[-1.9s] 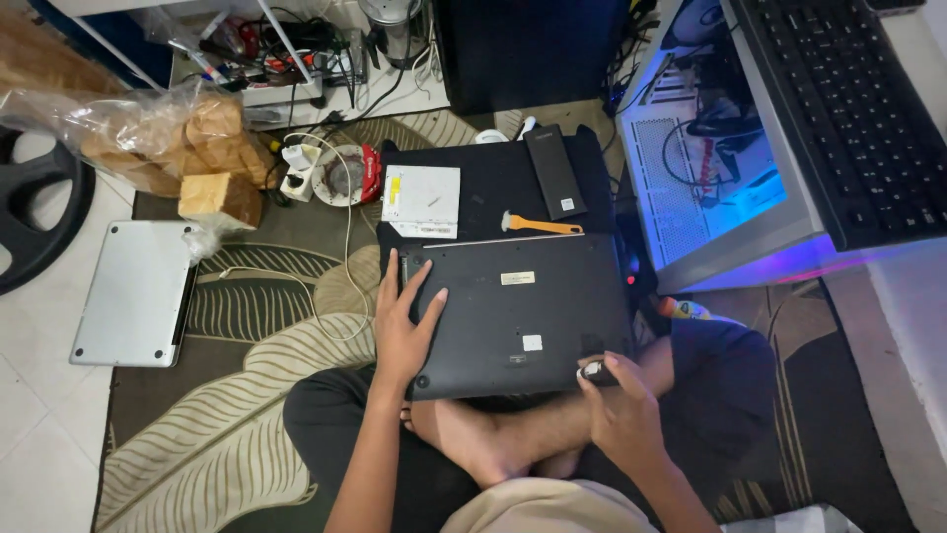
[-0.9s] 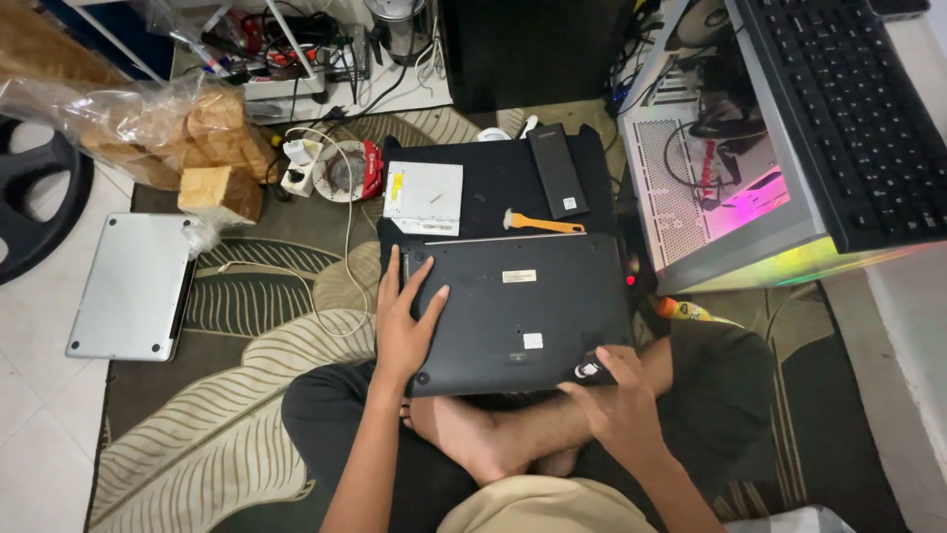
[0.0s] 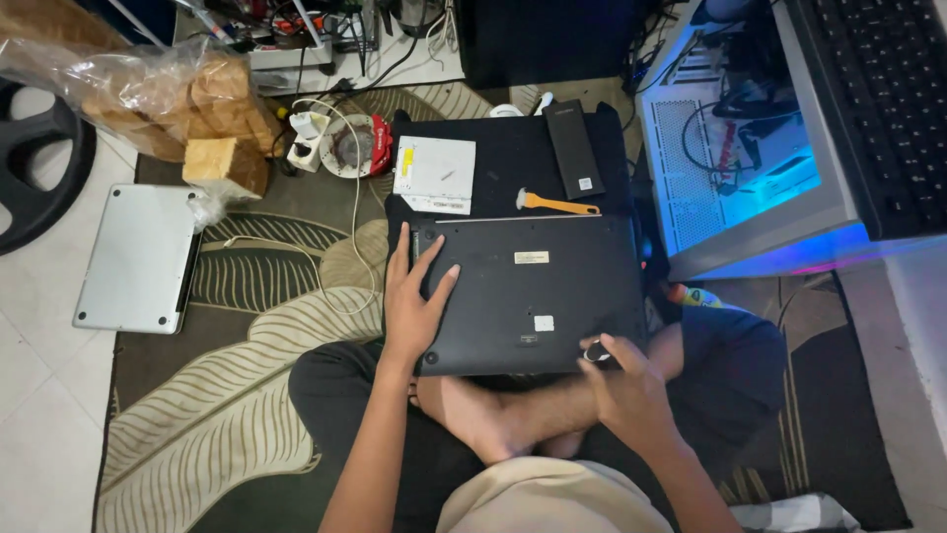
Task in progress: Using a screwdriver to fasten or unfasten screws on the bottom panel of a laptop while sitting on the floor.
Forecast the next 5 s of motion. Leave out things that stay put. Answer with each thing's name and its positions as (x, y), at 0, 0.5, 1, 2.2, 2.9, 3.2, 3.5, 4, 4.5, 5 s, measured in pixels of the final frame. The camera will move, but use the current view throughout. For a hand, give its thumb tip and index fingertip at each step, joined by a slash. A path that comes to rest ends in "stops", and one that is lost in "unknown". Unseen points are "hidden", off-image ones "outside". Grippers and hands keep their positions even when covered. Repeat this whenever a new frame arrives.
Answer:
black and white screwdriver: (596, 352) (570, 285) (566, 289) (569, 294) (522, 347) (515, 359) stops
right hand: (585, 367)/(596, 343) (551, 298)/(600, 259) (542, 308)/(594, 270) (555, 305)/(596, 271) (510, 357)/(537, 329) (514, 363)/(517, 360) (512, 363)/(512, 351) (514, 362)/(515, 341) (512, 366)/(522, 348) (506, 365)/(512, 344)

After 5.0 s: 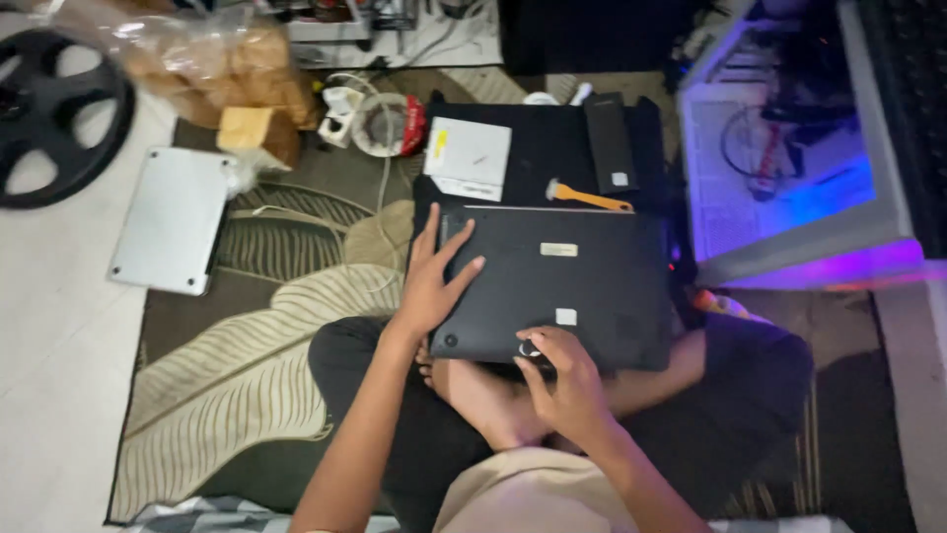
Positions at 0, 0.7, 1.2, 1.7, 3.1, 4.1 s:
black and white screwdriver: (530, 348) (461, 324) (435, 346) (430, 342) hidden (594, 291)
left hand: (477, 263)/(472, 225) (472, 297)/(472, 230) (472, 298)/(474, 230) (471, 298)/(472, 231) (473, 293)/(476, 227) (474, 287)/(471, 235)
right hand: (524, 359)/(532, 338) (453, 340)/(471, 302) (430, 356)/(418, 329) (426, 355)/(413, 325) (436, 354)/(416, 325) (572, 275)/(572, 260)

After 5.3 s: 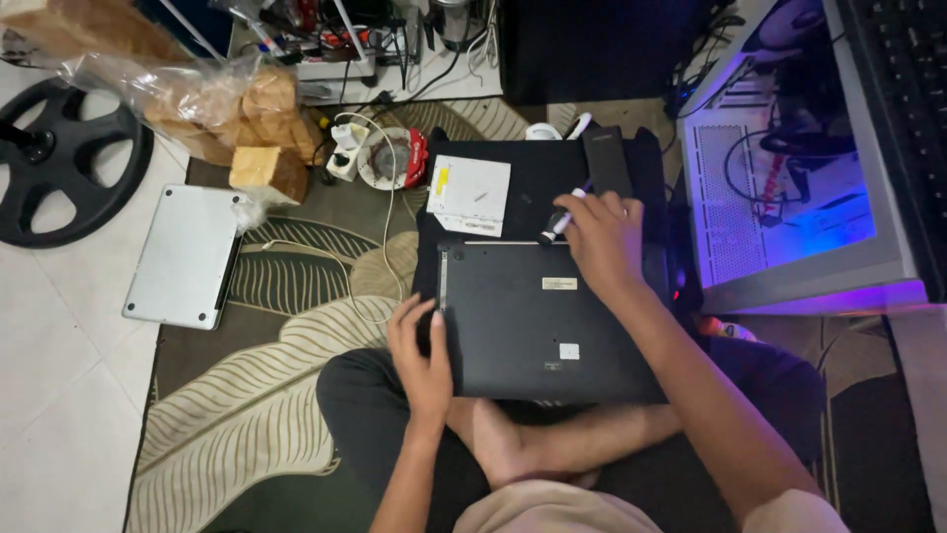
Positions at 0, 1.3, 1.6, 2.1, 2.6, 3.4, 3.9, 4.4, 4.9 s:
black and white screwdriver: (561, 221) (543, 214) stops
left hand: (436, 319)/(433, 304) (435, 374)/(460, 383) (436, 375)/(460, 373) (436, 376)/(462, 376) (435, 373)/(461, 375) (438, 378)/(473, 379) (439, 376)/(470, 376) (438, 373)/(461, 363) (436, 374)/(459, 362)
right hand: (568, 230)/(559, 203) (671, 257)/(664, 260) (664, 253)/(661, 246) (670, 241)/(664, 234) (671, 238)/(645, 249) (667, 252)/(641, 240) (665, 261)/(666, 274) (665, 245)/(640, 251) (671, 262)/(654, 266)

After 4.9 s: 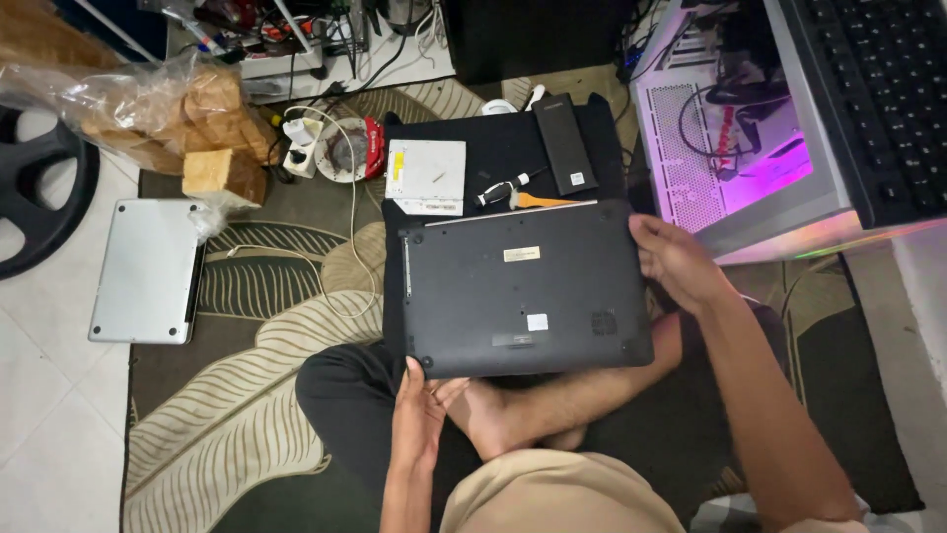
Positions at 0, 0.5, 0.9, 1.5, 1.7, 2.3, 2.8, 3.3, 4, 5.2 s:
black and white screwdriver: (499, 191) (499, 191) (499, 191) (499, 191) (499, 191) (499, 191) (499, 191) (499, 191) (499, 191) (673, 338)
silver optical drive: (426, 176) (426, 176) (426, 176) (426, 176) (426, 176) (426, 176) (429, 177) (425, 175) (417, 146) (484, 329)
left hand: (412, 359)/(435, 346) (412, 359)/(435, 348) (411, 359)/(435, 341) (427, 364)/(450, 366) (434, 362)/(458, 375) (378, 278)/(385, 306) (420, 185)/(386, 171) (422, 183)/(385, 168) (397, 148)/(376, 121) (480, 348)/(474, 319)
right hand: (629, 223)/(615, 230) (633, 301)/(614, 290) (627, 360)/(638, 318) (589, 368)/(560, 381) (581, 361)/(552, 379) (559, 318)/(558, 345) (466, 184)/(450, 179) (437, 180)/(438, 182) (495, 171)/(495, 167) (653, 366)/(700, 309)

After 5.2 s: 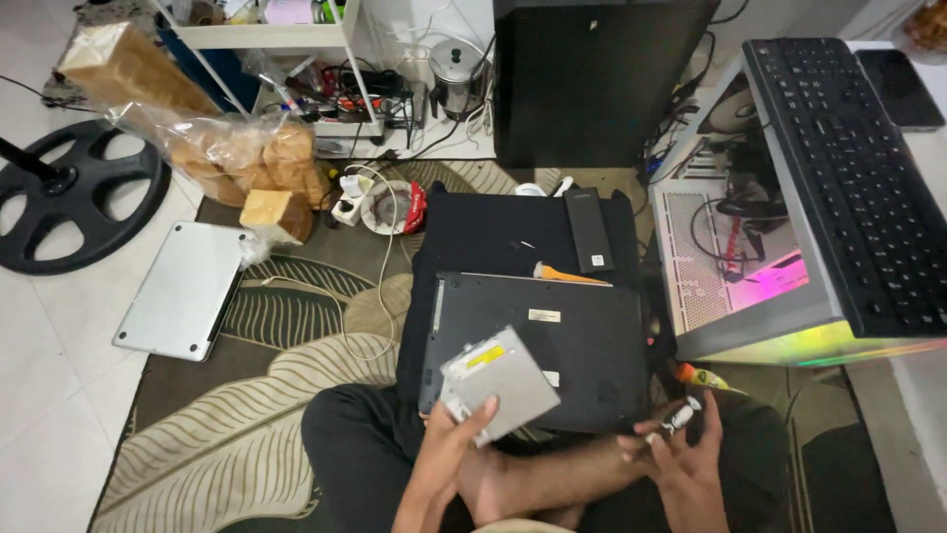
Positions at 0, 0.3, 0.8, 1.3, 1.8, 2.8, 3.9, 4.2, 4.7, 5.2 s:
black and white screwdriver: (679, 417) (695, 399) (662, 335) (618, 321) (593, 321) (551, 334) (562, 330) (572, 326) stops
silver optical drive: (499, 385) (546, 355) (549, 360) (546, 351) (539, 349) stops
left hand: (495, 401)/(490, 373) (537, 365)/(543, 351) (537, 363)/(541, 352) (538, 356)/(541, 345) stops
right hand: (659, 444)/(706, 393) (659, 415)/(722, 382) (621, 336)/(722, 305) (597, 335)/(661, 304) (574, 345)/(653, 299) (555, 350)/(579, 319) (553, 346)/(581, 311) (558, 348)/(595, 307) (574, 345)/(601, 297) (565, 343)/(590, 303)

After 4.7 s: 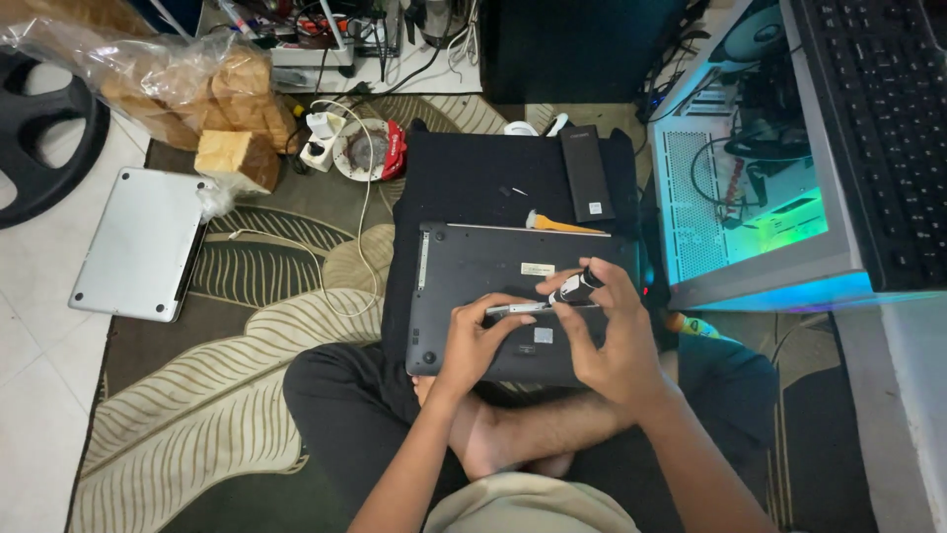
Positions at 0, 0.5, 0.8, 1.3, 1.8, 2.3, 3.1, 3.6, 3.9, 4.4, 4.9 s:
black and white screwdriver: (574, 287) (575, 289) (573, 291) (570, 285) (572, 287) (570, 290) (575, 286) (591, 266) (593, 207) (511, 148) (500, 183)
right hand: (572, 307)/(606, 256) (563, 304)/(594, 263) (563, 307)/(588, 269) (559, 303)/(585, 262) (558, 305)/(596, 256) (544, 314)/(584, 255) (560, 302)/(601, 249) (580, 292)/(631, 231) (571, 233)/(641, 157) (492, 162)/(496, 145) (482, 202)/(485, 190)

